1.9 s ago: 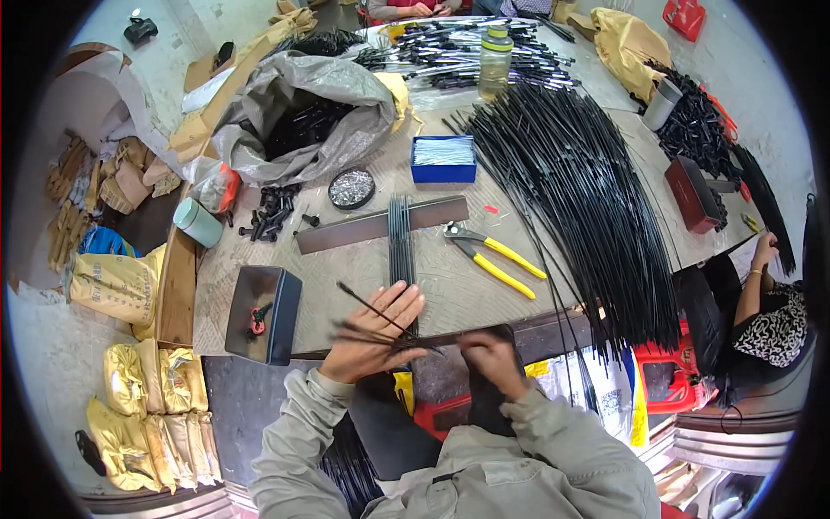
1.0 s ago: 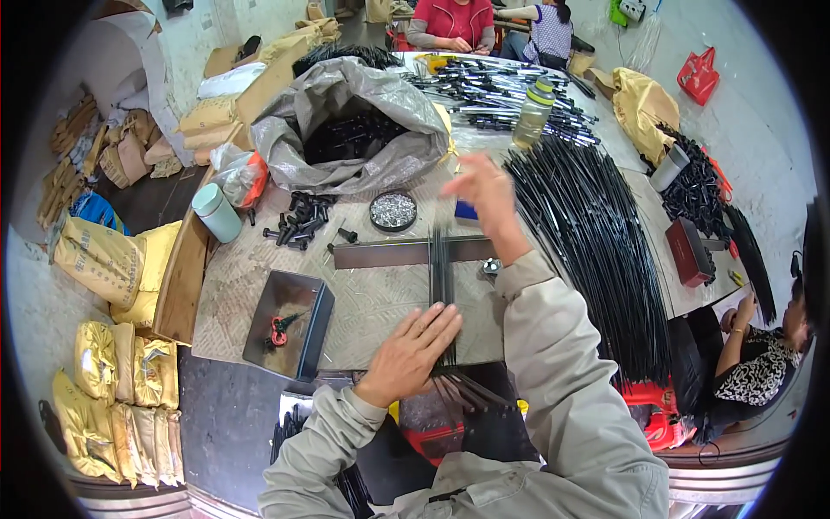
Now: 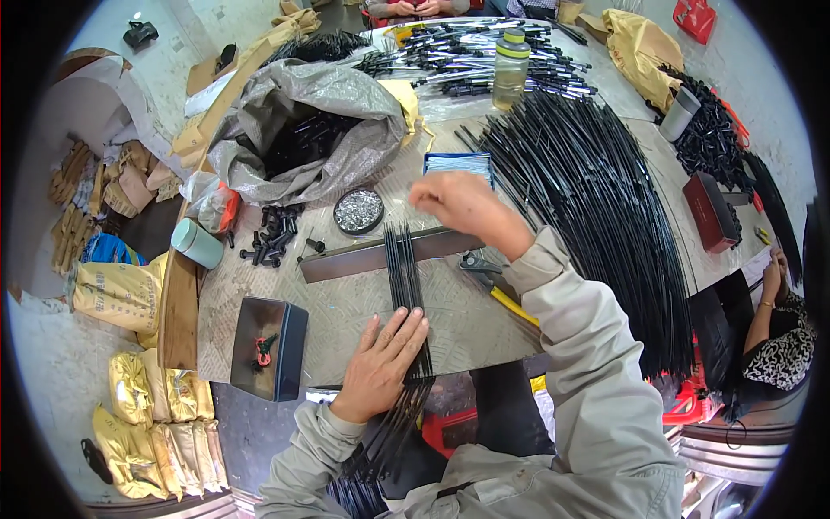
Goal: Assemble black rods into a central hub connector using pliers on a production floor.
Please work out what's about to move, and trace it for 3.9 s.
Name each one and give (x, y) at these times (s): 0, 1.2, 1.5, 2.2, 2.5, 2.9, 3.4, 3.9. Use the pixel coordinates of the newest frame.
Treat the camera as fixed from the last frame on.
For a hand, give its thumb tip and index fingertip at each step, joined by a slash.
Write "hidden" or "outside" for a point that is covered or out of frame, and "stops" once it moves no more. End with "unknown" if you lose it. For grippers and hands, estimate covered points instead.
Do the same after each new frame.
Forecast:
bundle of black rods: (410, 331) (410, 349) (416, 342) (407, 341) (407, 340) (413, 343) (419, 346) (420, 347)
thin silver wire: (412, 195) (417, 183) (414, 216) (408, 227) stops
left hand: (426, 369)/(422, 322) (426, 373)/(422, 322) (437, 388)/(434, 330) (405, 360)/(419, 324) (433, 380)/(420, 322) (430, 373)/(422, 322) (426, 368)/(422, 319) (432, 374)/(423, 319)
right hand: (425, 200)/(421, 197) (417, 187)/(415, 182) (434, 213)/(427, 211) (434, 221)/(424, 222) stops

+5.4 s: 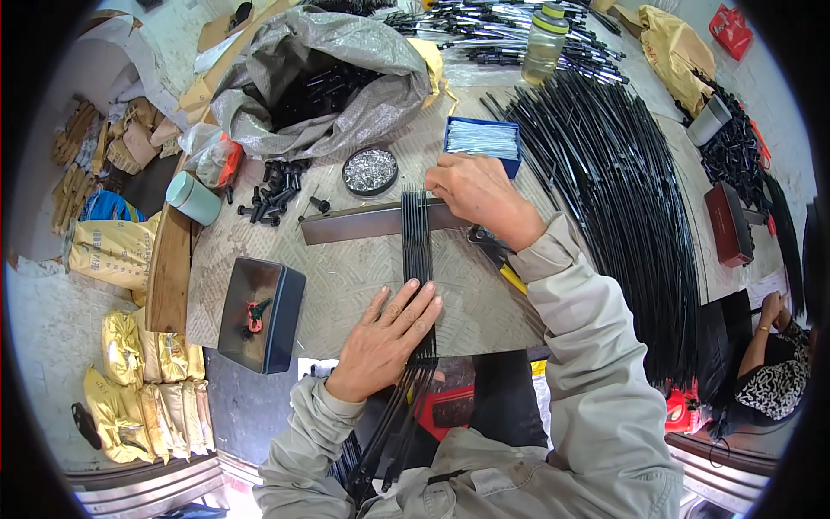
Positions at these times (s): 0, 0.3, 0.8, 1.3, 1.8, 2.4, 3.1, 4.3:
thin silver wire: (420, 193) (416, 190) (423, 191) (416, 187) (488, 129) hidden hidden hidden
thin silver wire: hidden hidden hidden hidden hidden (480, 133) (426, 200) (426, 202)
left hand: (430, 356)/(438, 300) (441, 366)/(435, 296) (416, 339)/(435, 296) (418, 337)/(436, 297) (434, 349)/(430, 291) (448, 379)/(434, 307) unknown
right hand: (441, 186)/(443, 186) (439, 184)/(438, 184) (458, 188)/(455, 191) (437, 187)/(438, 186) (495, 130)/(497, 127) (492, 129)/(488, 129) (461, 191)/(451, 191) (458, 192)/(449, 194)

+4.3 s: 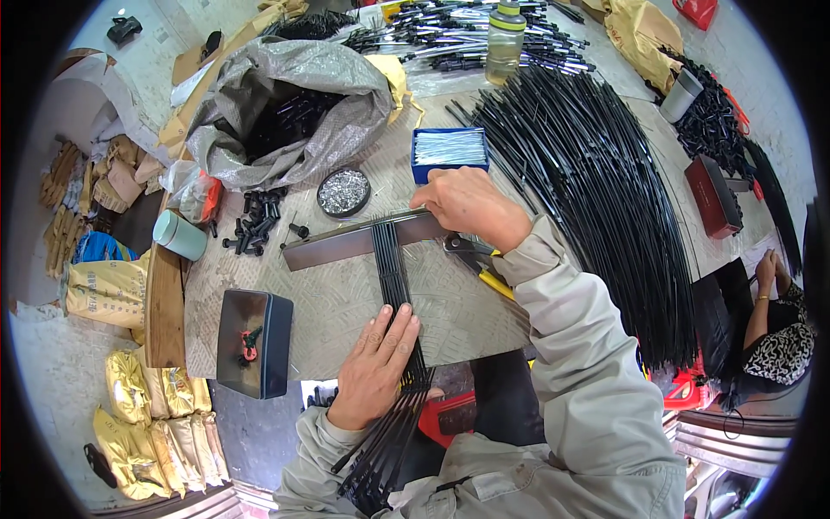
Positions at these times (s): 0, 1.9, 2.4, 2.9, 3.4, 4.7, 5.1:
thin silver wire: (401, 217) (399, 215) (396, 217) (396, 216) (395, 216) (384, 219) (387, 218)
right hand: (431, 203)/(422, 206) (431, 201)/(423, 204) (427, 201)/(420, 206) (430, 203)/(422, 206) (427, 203)/(422, 207) (411, 205)/(404, 201) (417, 196)/(418, 189)

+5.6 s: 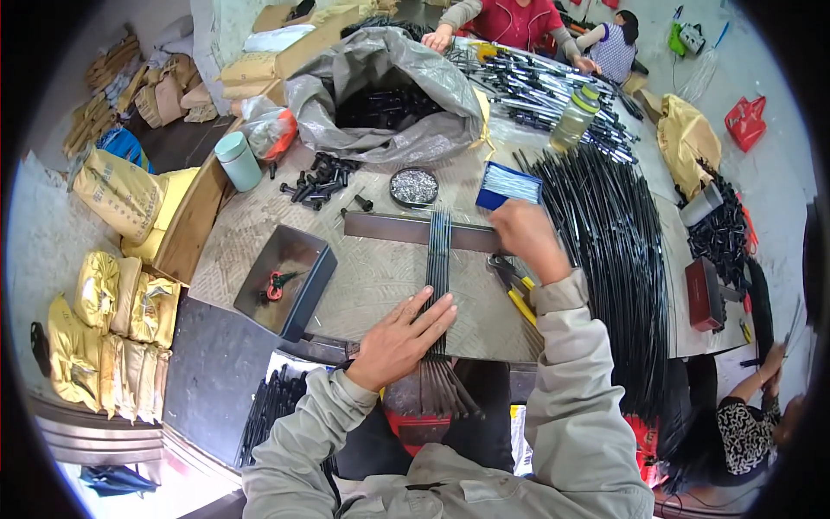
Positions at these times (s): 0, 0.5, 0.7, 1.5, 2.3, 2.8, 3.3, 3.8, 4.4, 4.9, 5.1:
bundle of black rods: (437, 305) (439, 292) (439, 292) (437, 292) (451, 320) (462, 342) (450, 333) (440, 324) (433, 287) stops
thin silver wire: (438, 215) (439, 215) (439, 214) (440, 214) (461, 238) (474, 269) (459, 260) (444, 259) (444, 217) stops
thin silver wire: hidden hidden hidden (522, 174) (487, 386) (493, 369) (497, 377) (453, 404) (409, 325) (410, 339) (444, 338)
left hand: (441, 357)/(449, 310) (432, 337)/(456, 308) unknown
right hand: (502, 220)/(497, 218) (519, 193)/(515, 189) (525, 187)/(524, 185) (524, 165)/(525, 160) (529, 377)/(525, 369) (513, 377)/(512, 371) (523, 377)/(513, 373) (506, 406)/(497, 399) (472, 281)/(469, 276) (449, 254)/(454, 249) (467, 252)/(472, 246)

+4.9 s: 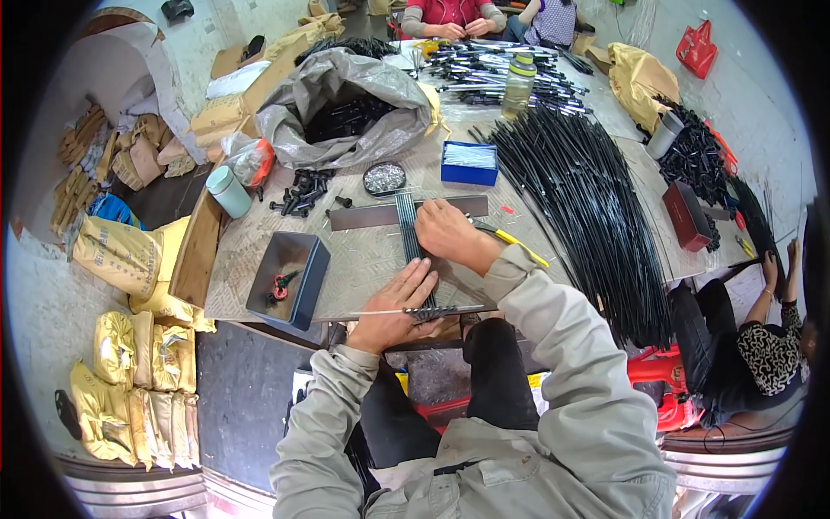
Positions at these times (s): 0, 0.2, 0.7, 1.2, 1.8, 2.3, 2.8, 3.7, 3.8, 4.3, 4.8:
bundle of black rods: (412, 256) (416, 254) (424, 259) (415, 259) (506, 450) (390, 358) (420, 364) (416, 399) (414, 401) (419, 392) (429, 408)
thin silver wire: (403, 195) (405, 194) (413, 192) hidden hidden hidden (419, 355) (419, 391) (416, 393) (422, 384) hidden
thin silver wire: (405, 310) (436, 302) (446, 329) hidden hidden hidden (427, 360) (420, 396) (418, 397) (424, 388) hidden
left hand: (437, 321)/(434, 276) (439, 318)/(437, 273) (434, 327)/(439, 273) (435, 321)/(439, 275) (454, 410)/(441, 395) (394, 382)/(387, 367) (461, 426)/(457, 416) (412, 416)/(441, 404) (405, 420)/(437, 408) (405, 414)/(439, 397) (395, 394)/(444, 383)
right hand: (426, 231)/(429, 225) (441, 224)/(444, 218) (468, 136)/(476, 133) (434, 322)/(436, 300) outside/(708, 514) (454, 429)/(439, 422) (439, 423)/(430, 416) (526, 378)/(528, 370) (512, 392)/(513, 387) (506, 369)/(510, 368) (391, 394)/(349, 349)

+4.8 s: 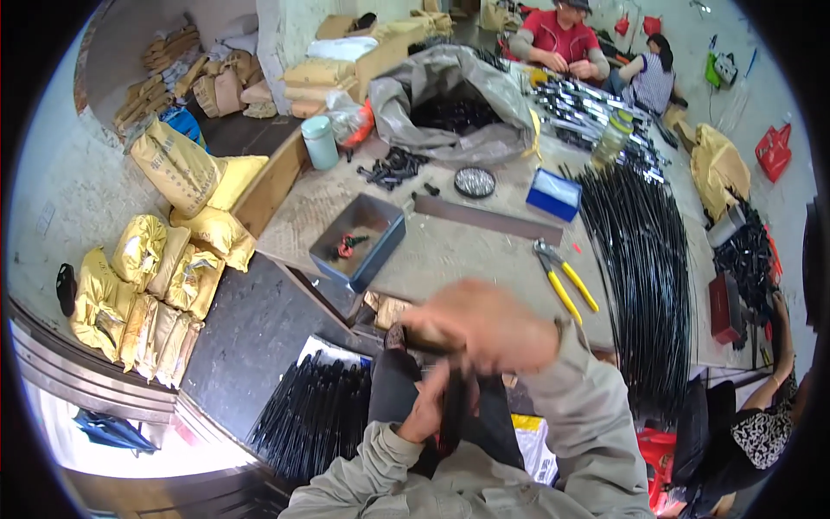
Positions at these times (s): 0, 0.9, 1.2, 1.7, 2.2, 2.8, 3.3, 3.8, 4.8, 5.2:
bundle of black rods: (453, 405) (450, 345) (442, 347) (454, 353) (450, 368) (447, 392) (454, 425) (468, 425) (467, 441) (467, 439)
thin silver wire: hidden hidden hidden (450, 341) (461, 342) (456, 349) (469, 352) (488, 369) (491, 386) (490, 383)
thin silver wire: hidden hidden hidden (450, 347) (461, 348) (456, 355) (473, 360) (490, 375) (486, 391) (484, 389)
black plastic hub connector: (432, 189) (432, 189) (432, 189) (432, 189) (432, 189) (434, 165) (479, 327) (479, 344) (465, 368) (463, 364)
black plastic hub connector: hidden hidden hidden (436, 111) (450, 179) (479, 242) (510, 321) (511, 329) (493, 348) (492, 346)
left hand: (428, 380)/(472, 386) (447, 345)/(455, 360) (446, 344)/(454, 360) (458, 355)/(466, 370) (456, 355)/(465, 367) (457, 362)/(466, 375) (444, 360)/(464, 365) (463, 384)/(463, 383) (467, 401)/(456, 387) (464, 397)/(457, 377)
right hand: (433, 375)/(410, 319) (465, 129)/(479, 107) (461, 140)/(467, 120) (432, 122)/(427, 111) (454, 180)/(451, 170) (432, 178)/(436, 168) (486, 323)/(475, 306) (485, 338)/(473, 330) (465, 369)/(463, 359) (468, 362)/(460, 353)

